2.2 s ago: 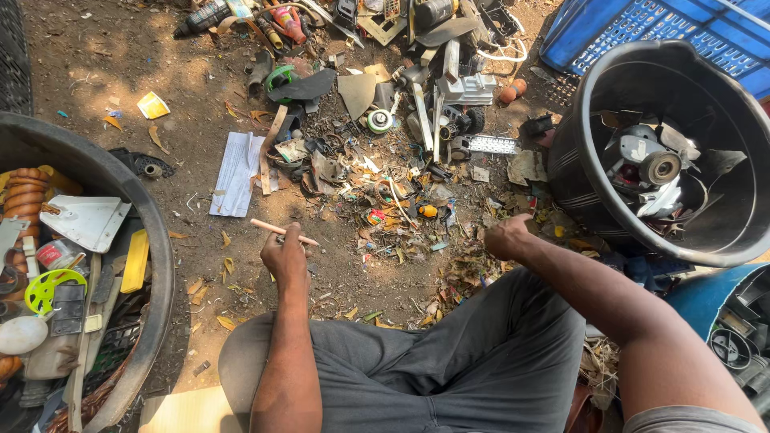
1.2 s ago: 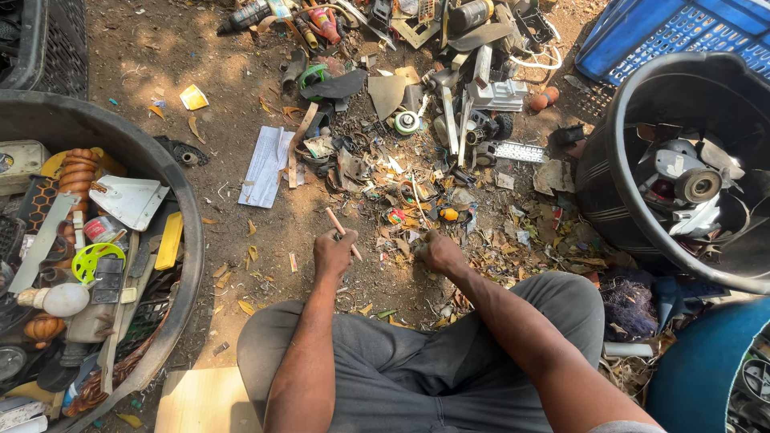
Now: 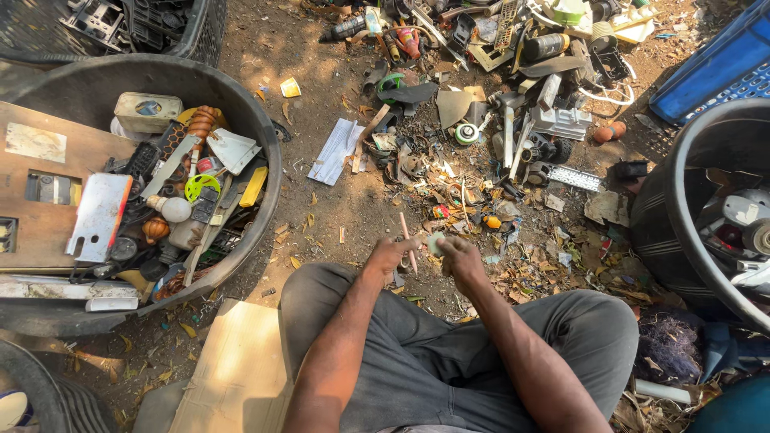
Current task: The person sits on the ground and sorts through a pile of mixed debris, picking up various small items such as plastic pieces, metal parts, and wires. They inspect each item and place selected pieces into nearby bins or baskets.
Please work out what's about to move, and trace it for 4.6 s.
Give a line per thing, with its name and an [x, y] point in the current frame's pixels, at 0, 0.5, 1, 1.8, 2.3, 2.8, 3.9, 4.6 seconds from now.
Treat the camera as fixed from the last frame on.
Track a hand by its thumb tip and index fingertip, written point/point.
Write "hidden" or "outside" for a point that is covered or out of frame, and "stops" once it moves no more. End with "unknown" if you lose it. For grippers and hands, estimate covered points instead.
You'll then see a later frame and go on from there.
pink plastic stick: [408, 243] [379, 231] [360, 220] [380, 216] [398, 222] [405, 226] [431, 256] [418, 241]
small yellow and black plastic case: [492, 221] [492, 221] [492, 221] [492, 221] [492, 221] [495, 221] [443, 252] [412, 244]
left hand: [417, 244]/[418, 250] [385, 220]/[392, 228] [367, 211]/[372, 220] [393, 214]/[390, 222] [405, 220]/[408, 225] [409, 223]/[413, 226] [441, 255]/[438, 257] [429, 245]/[426, 245]
right hand: [442, 242]/[437, 247] [434, 248]/[430, 239] [435, 248]/[438, 243] [469, 241]/[469, 237] [437, 231]/[440, 237] [493, 224]/[498, 221] [441, 261]/[437, 258] [420, 268]/[433, 236]

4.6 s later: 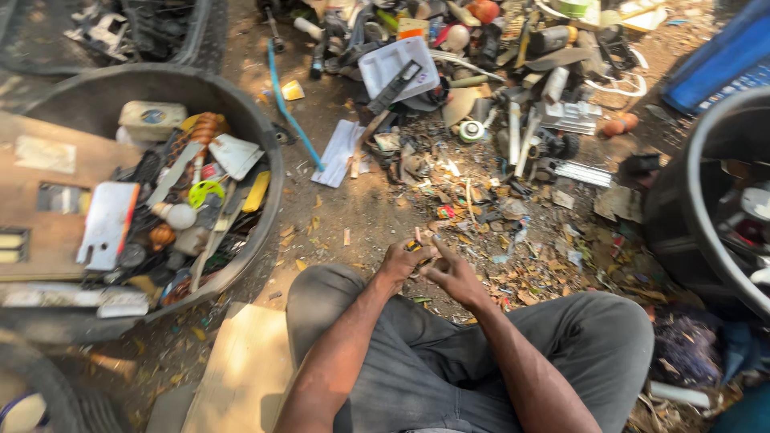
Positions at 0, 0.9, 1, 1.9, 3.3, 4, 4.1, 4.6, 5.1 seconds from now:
pink plastic stick: [420, 244] [46, 262] outside hidden hidden hidden hidden hidden hidden
small yellow and black plastic case: [414, 247] [16, 299] [5, 303] hidden hidden hidden hidden hidden hidden
short white pipe fitting: hidden [81, 269] [148, 271] stops
left hand: [432, 248]/[429, 248] [19, 308]/[70, 287] [38, 321]/[74, 303] [417, 235]/[413, 230] [438, 242]/[432, 240] [416, 222]/[403, 219] [417, 221]/[414, 223] [422, 222]/[427, 231] [424, 228]/[424, 224]
right hand: [423, 271]/[436, 238] [423, 258]/[426, 243] [436, 257]/[438, 243] [596, 249]/[589, 234] [532, 242]/[538, 251] [508, 225]/[510, 232] [480, 226]/[479, 222] [485, 225]/[489, 223] [470, 228]/[469, 216]

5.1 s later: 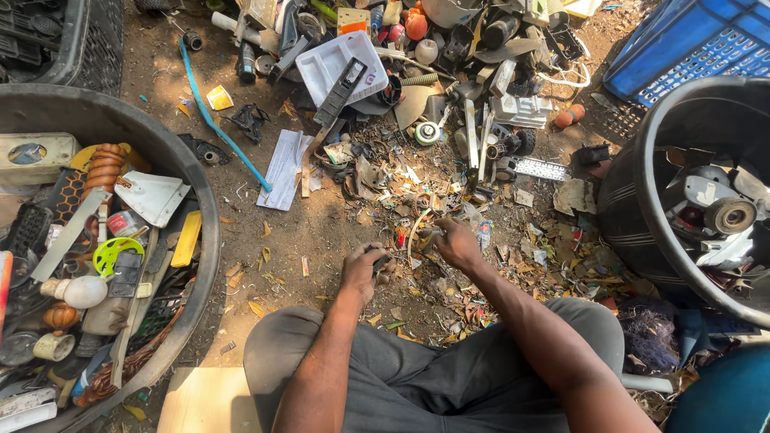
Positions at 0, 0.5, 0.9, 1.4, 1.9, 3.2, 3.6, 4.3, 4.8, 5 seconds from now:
bunch of black plastic pieces: [380, 262] [375, 258] [377, 265] [370, 259] [374, 262] [381, 258] [386, 265] [365, 266] [366, 255] [363, 253]
left hand: [382, 246]/[382, 239] [356, 228]/[374, 233] [373, 238]/[382, 239] [366, 237]/[369, 229] [372, 239]/[376, 232] [368, 238]/[383, 232] [369, 241]/[388, 237] [363, 244]/[363, 232] [357, 230]/[369, 228] [353, 228]/[362, 223]
right hand: [430, 238]/[428, 224] [425, 244]/[419, 233] [433, 234]/[433, 227] [450, 220]/[454, 220] [463, 202]/[467, 208] [400, 261]/[402, 262] [436, 252]/[433, 254] [393, 284]/[406, 253] [406, 208]/[412, 217] [402, 218]/[408, 214]

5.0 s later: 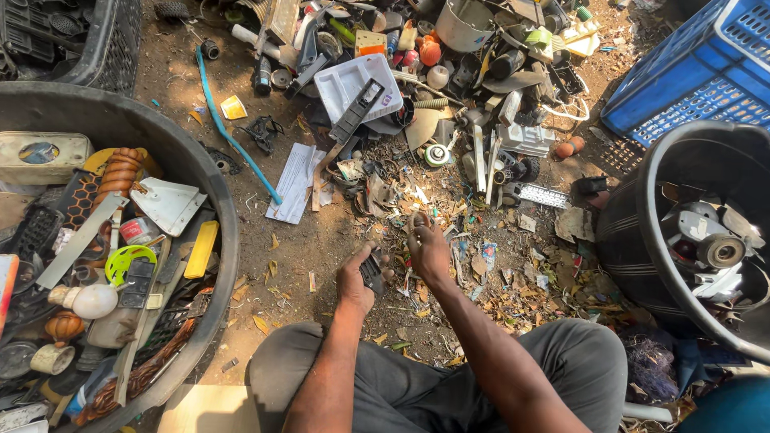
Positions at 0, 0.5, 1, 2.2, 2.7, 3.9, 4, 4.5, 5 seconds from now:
bunch of black plastic pieces: [372, 272] [371, 268] [378, 275] [372, 267] [203, 292] hidden hidden hidden hidden
brown plastic ring: [420, 224] [373, 262] [383, 265] [380, 264] [193, 296] [122, 281] stops
beige switch plate: hidden [420, 243] [407, 248] [446, 234] [174, 247] [80, 286] stops
curved white wire: [415, 247] [415, 247] [415, 247] [415, 247] [415, 247] [415, 247] [415, 247] [411, 258] [407, 268]
left hand: [363, 246]/[371, 242] [362, 245]/[373, 242] [360, 242]/[379, 247] [363, 246]/[377, 243] [159, 295]/[199, 240] [364, 263]/[363, 261] [364, 262]/[364, 260] [372, 261]/[373, 263] [381, 263]/[381, 264]
right hand: [410, 238]/[415, 234] [437, 243]/[446, 232] [397, 258]/[401, 231] [440, 244]/[440, 232] [232, 267]/[222, 209] [424, 229]/[422, 236] [449, 226]/[447, 238] [411, 275]/[404, 269] [437, 264]/[423, 261]

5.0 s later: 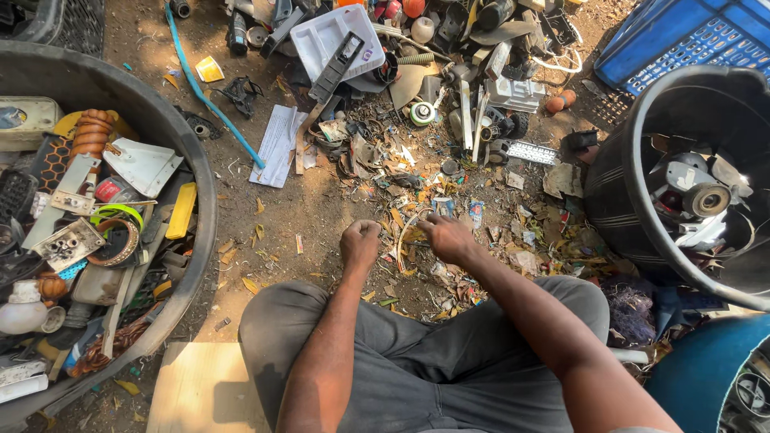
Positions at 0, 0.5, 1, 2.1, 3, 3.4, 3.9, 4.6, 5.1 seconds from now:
curved white wire: [403, 235] [377, 232] [384, 245] [371, 245] [366, 244] [364, 241] [362, 236] [359, 235] [344, 225]
thin orange strip: hidden hidden [363, 213] [355, 214] [343, 213] [345, 214] [342, 212] [339, 211] [345, 207]
left hand: [376, 228]/[376, 230] [384, 227]/[388, 229] [381, 220]/[384, 222] [369, 228]/[367, 227] [358, 219]/[358, 220] [361, 220]/[362, 222] [359, 218]/[360, 222] [357, 213]/[354, 217] [360, 223]/[356, 219]
right hand: [433, 230]/[418, 227] [423, 220]/[421, 214] [425, 219]/[424, 212] [405, 222]/[414, 224] [443, 252]/[449, 261] [425, 234]/[426, 229] [396, 209]/[400, 202] [400, 201]/[405, 204] [410, 231]/[410, 225]

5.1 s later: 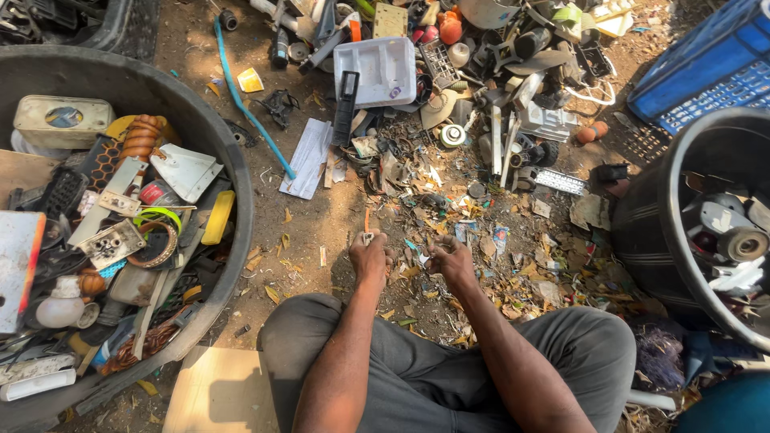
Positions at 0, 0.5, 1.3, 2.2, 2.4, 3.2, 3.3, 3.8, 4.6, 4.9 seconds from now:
curved white wire: [367, 239] [366, 246] [353, 248] hidden hidden hidden hidden hidden hidden hidden
thin orange strip: [367, 221] [364, 226] [352, 226] [129, 264] [62, 275] [62, 275] [62, 275] hidden hidden hidden
small clear plastic piece: [436, 249] [459, 262] outside hidden hidden hidden hidden hidden hidden hidden
short beige stick: hidden hidden hidden hidden hidden [477, 246] [477, 246] [477, 246] [385, 240] [395, 241]
left hand: [383, 238]/[379, 234] [382, 243]/[378, 239] [373, 254]/[362, 247] [283, 256]/[276, 236] [387, 271]/[378, 254] [406, 248]/[403, 243] [398, 249]/[391, 244] [414, 240]/[404, 235] [409, 246]/[408, 244] [412, 247]/[411, 245]
right hand: [432, 247]/[432, 241] [464, 259]/[459, 251] outside/[182, 388] [480, 301]/[478, 283] [489, 317]/[482, 297] [423, 283]/[416, 248] [416, 304]/[403, 273] [506, 261]/[502, 253] [495, 270]/[497, 270] [534, 262]/[541, 263]

